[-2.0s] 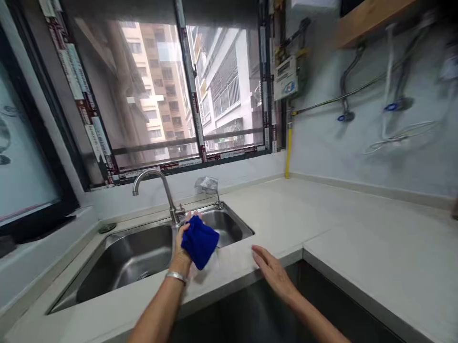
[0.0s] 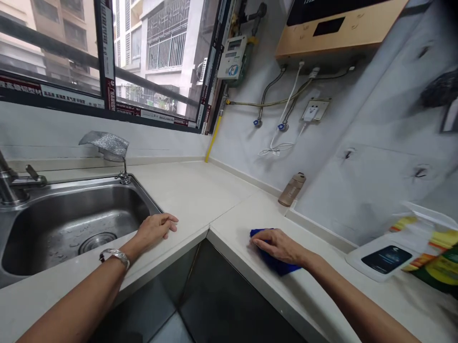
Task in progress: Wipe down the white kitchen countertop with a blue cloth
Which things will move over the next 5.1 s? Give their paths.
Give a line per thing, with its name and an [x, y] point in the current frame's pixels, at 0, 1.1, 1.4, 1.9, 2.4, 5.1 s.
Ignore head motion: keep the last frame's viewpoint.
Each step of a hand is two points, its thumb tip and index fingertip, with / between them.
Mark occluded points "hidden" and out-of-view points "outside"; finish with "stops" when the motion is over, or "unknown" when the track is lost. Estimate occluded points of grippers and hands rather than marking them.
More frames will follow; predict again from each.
blue cloth: [276, 252] [279, 243] [284, 244] [276, 252] hidden [276, 203]
right hand: [258, 236]/[256, 245] [277, 215]/[273, 212] [279, 216]/[271, 210] [260, 229]/[264, 233] unknown

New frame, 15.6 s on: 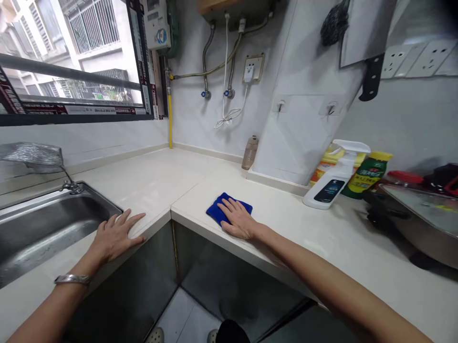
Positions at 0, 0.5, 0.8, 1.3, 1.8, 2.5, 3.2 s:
blue cloth: [229, 210] [314, 261] [337, 278] [286, 244] [215, 199] [186, 199] [279, 248]
left hand: [144, 234]/[143, 214] [143, 232]/[134, 213] [135, 237]/[134, 215] [137, 239]/[134, 216] [138, 244]/[136, 218] [138, 247]/[135, 218] [136, 241]/[133, 216]
right hand: [221, 224]/[219, 205] [307, 279]/[293, 250] [331, 285]/[314, 258] [279, 255]/[267, 231] [206, 206]/[205, 195] [173, 205]/[177, 193] [265, 255]/[260, 233]

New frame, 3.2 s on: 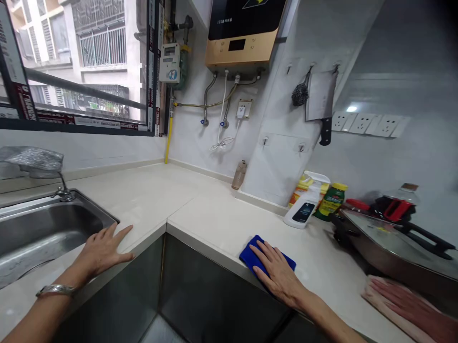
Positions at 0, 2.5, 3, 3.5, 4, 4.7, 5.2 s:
blue cloth: [266, 261] [224, 187] [219, 191] [226, 217] [247, 234] [249, 234] [249, 228]
right hand: [254, 267]/[250, 247] [217, 186]/[219, 183] [211, 192]/[214, 187] [216, 222]/[216, 211] [235, 241]/[233, 226] [237, 239]/[236, 224] [233, 230]/[237, 219]

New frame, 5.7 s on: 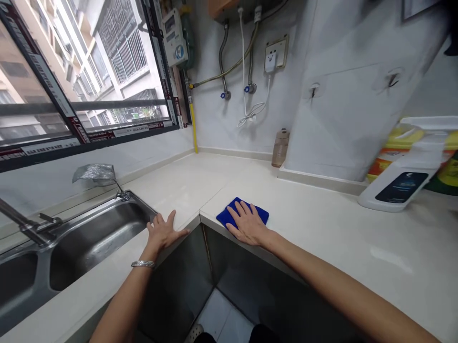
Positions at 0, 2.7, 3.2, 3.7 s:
blue cloth: [243, 216] [336, 226] [291, 191] [262, 182]
left hand: [189, 227]/[173, 210] [177, 220]/[167, 209] unknown
right hand: [226, 224]/[228, 207] [318, 224]/[314, 210] [278, 189]/[282, 182] [250, 182]/[255, 177]

